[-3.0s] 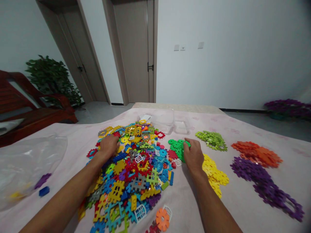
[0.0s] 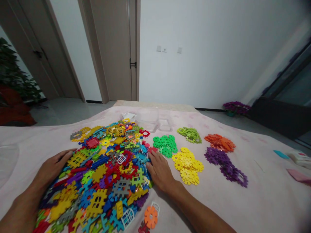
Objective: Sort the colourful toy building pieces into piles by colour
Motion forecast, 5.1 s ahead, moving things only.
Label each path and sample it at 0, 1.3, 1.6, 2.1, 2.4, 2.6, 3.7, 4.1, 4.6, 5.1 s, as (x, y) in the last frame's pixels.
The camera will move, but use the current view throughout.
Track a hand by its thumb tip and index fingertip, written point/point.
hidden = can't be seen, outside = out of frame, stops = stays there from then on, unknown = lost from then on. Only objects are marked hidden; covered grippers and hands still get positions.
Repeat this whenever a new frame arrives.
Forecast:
green flower-shaped disc: hidden hidden hidden hidden (114, 141) (127, 145) hidden hidden hidden hidden
heap of mixed-colour building pieces: (100, 173) (107, 177) (107, 176) (108, 175) (111, 174) (111, 174) (111, 174) (109, 170) stops
left hand: (72, 151)/(75, 150) (96, 148)/(98, 146) (94, 148)/(95, 142) (95, 139)/(93, 145) (111, 140)/(109, 145) (124, 143)/(122, 149) (131, 131)/(127, 128) (118, 147)/(113, 146) (127, 131)/(125, 133) (107, 131)/(106, 139)
right hand: (147, 163)/(147, 154) (142, 156)/(136, 161) (140, 158)/(135, 161) (140, 159)/(135, 162) (144, 157)/(140, 156) (144, 154)/(141, 150) (151, 154)/(145, 154) (153, 154)/(147, 152) (154, 152)/(148, 151) (149, 146)/(144, 145)

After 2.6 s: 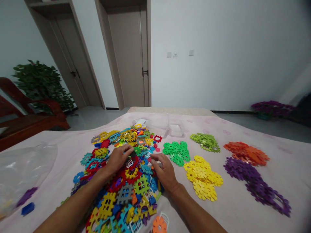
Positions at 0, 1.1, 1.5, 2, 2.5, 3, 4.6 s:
heap of mixed-colour building pieces: (120, 179) (120, 179) (120, 173) (120, 172) (120, 172) (119, 174) (122, 170)
left hand: (134, 149)/(133, 154) (141, 137)/(138, 134) (129, 152)/(125, 151) (137, 137)/(136, 139) (119, 137)/(119, 144) (98, 150)/(98, 149) (134, 136)/(134, 134)
right hand: (152, 161)/(150, 157) (160, 161)/(154, 160) (162, 161)/(156, 159) (163, 159)/(158, 158) (158, 153)/(153, 151) (132, 143)/(134, 140) (154, 161)/(150, 164)

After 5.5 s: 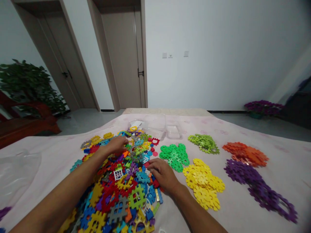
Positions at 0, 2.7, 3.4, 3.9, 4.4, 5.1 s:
heap of mixed-colour building pieces: (116, 183) (116, 183) (116, 183) (108, 192) (110, 191) (110, 190)
right hand: (151, 169)/(147, 170) (185, 162)/(184, 164) (195, 184)/(189, 179) (182, 179)/(176, 178) (151, 175)/(146, 174) (121, 163)/(120, 167)

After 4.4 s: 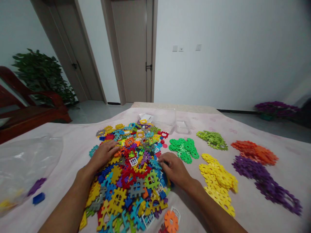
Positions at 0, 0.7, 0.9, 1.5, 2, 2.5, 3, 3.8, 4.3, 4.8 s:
yellow flower-shaped disc: hidden (132, 150) (147, 148) hidden hidden hidden hidden hidden hidden hidden
yellow flower-shaped disc: hidden hidden hidden hidden (125, 136) (161, 156) (209, 162) hidden hidden hidden
left hand: (120, 147)/(120, 149) (133, 152)/(130, 156) (125, 145)/(126, 149) (123, 143)/(123, 143) (125, 135)/(123, 137) (160, 156)/(157, 156) (143, 147)/(142, 143) (129, 143)/(129, 142) (132, 143)/(130, 144) unknown
right hand: (164, 163)/(158, 162) (137, 151)/(136, 154) (152, 148)/(151, 151) (198, 160)/(195, 161) (181, 163)/(176, 165) (162, 156)/(159, 154) (208, 159)/(203, 159) (175, 171)/(171, 173) stops

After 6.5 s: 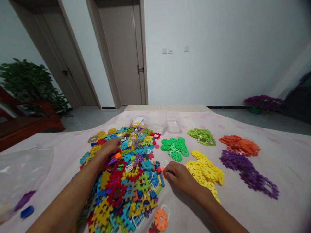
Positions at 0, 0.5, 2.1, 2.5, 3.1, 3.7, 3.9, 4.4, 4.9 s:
yellow flower-shaped disc: hidden hidden hidden hidden (141, 143) (194, 156) (196, 153) hidden hidden
left hand: (119, 148)/(119, 146) (118, 143)/(114, 144) (121, 134)/(121, 138) (125, 135)/(125, 135) (140, 140)/(138, 142) (118, 134)/(118, 135) (115, 137)/(114, 137) (116, 137)/(115, 137) (154, 152)/(150, 153)
right hand: (167, 173)/(164, 177) (160, 166)/(155, 169) (167, 168)/(163, 170) (168, 166)/(165, 168) (163, 156)/(160, 152) (197, 154)/(193, 154) (200, 155)/(197, 157) (186, 163)/(182, 163) (160, 160)/(158, 153)

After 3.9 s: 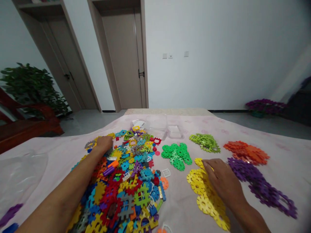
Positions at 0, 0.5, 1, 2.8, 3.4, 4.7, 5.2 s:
heap of mixed-colour building pieces: (117, 184) (117, 184) (117, 184) (116, 188) (116, 189) (110, 186) (109, 175)
left hand: (113, 143)/(112, 142) (114, 142)/(113, 142) (154, 160)/(149, 161) (98, 152)/(102, 146) (138, 171)/(141, 162) outside/(128, 222) (113, 177)/(119, 167)
right hand: (205, 164)/(201, 165) (189, 174)/(184, 173) (160, 170)/(158, 162) (182, 182)/(178, 180) (178, 194)/(173, 195) outside/(137, 197) (134, 228)/(131, 215)

